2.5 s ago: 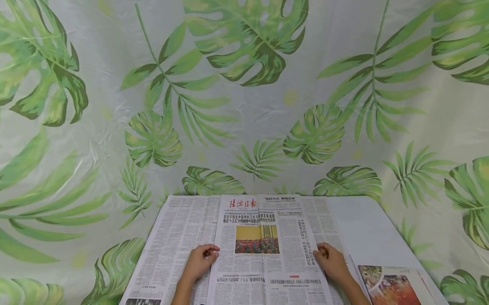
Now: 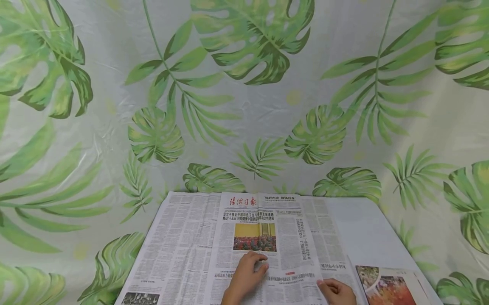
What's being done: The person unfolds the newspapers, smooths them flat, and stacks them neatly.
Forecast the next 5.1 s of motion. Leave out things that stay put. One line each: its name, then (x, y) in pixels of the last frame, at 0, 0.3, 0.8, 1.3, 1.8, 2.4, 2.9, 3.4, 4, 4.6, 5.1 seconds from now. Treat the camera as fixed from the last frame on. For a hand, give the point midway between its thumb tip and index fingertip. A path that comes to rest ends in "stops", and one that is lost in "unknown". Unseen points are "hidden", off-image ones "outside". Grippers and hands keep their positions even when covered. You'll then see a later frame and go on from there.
left hand: (271, 260) (286, 262) (309, 263) (310, 268) (312, 269) (308, 270) (307, 275) (305, 272) (301, 268) (293, 263) (280, 252)

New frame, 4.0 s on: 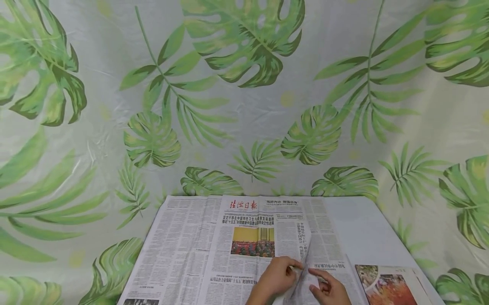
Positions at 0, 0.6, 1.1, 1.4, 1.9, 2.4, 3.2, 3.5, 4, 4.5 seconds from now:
newspaper with red masthead: (261, 255) (262, 255) (267, 254) (273, 253) (275, 253) (277, 253) (269, 253) (262, 253) (253, 253) (249, 253)
left hand: (300, 269) (292, 264) (279, 254) (271, 250) (259, 249) (241, 249) (208, 256) (198, 265) (180, 269) (170, 275)
right hand: (311, 275) (313, 275) (317, 274) (322, 272) (328, 270) (336, 272) (342, 273) (342, 273) (345, 277) (348, 278)

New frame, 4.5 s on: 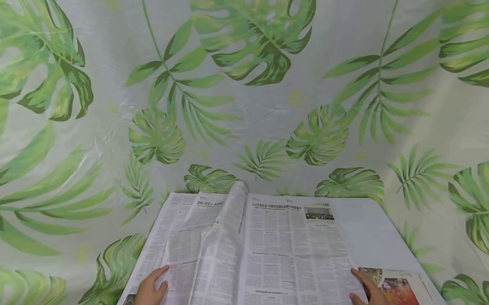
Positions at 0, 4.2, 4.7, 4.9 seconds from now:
newspaper with red masthead: (251, 252) (241, 252) stops
left hand: (172, 272) (169, 272) (181, 268) (183, 268)

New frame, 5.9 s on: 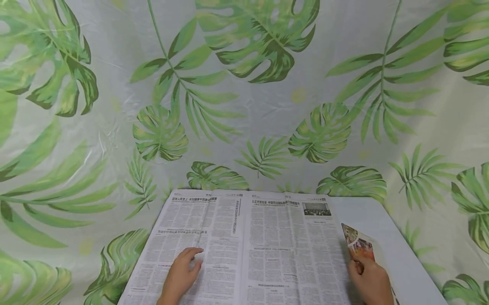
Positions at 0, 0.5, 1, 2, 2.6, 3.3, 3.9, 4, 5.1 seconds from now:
folded newspaper with colorful flower photos: (367, 262) (342, 253) (312, 250) (295, 260) (291, 263) (286, 262) (267, 255) (265, 255) (259, 254)
left hand: (207, 254) (229, 248) (256, 255) (257, 255) (259, 255) (265, 256) (248, 254) (247, 253) (277, 268)
right hand: (354, 258) (332, 248) (305, 239) (270, 248) (308, 246) (314, 257) (298, 259) (297, 260) (289, 261)

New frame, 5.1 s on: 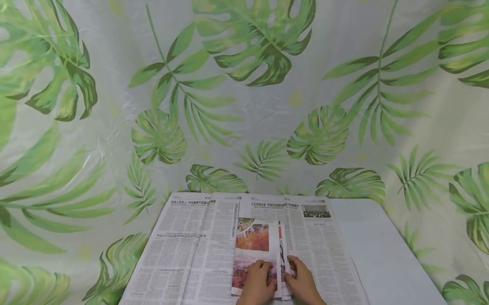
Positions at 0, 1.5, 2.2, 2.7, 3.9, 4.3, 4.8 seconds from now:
left hand: (276, 270) (280, 274) (275, 268) (274, 271) (257, 259) (248, 257) (233, 255)
right hand: (288, 263) (288, 268) (284, 274) (286, 273) (294, 273) (296, 274) (299, 275)

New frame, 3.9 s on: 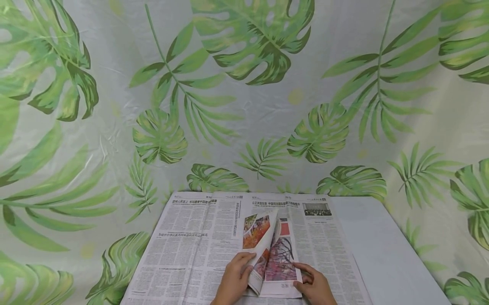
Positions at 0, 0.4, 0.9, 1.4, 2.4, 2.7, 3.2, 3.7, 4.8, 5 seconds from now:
left hand: (258, 258) (249, 255) (234, 253) (226, 255) (216, 267) (216, 269) (215, 266) (216, 269) (224, 271) (225, 274)
right hand: (296, 271) (298, 272) (301, 273) (304, 272) (310, 276) (310, 276) (311, 276) (313, 274) (316, 274) (318, 274)

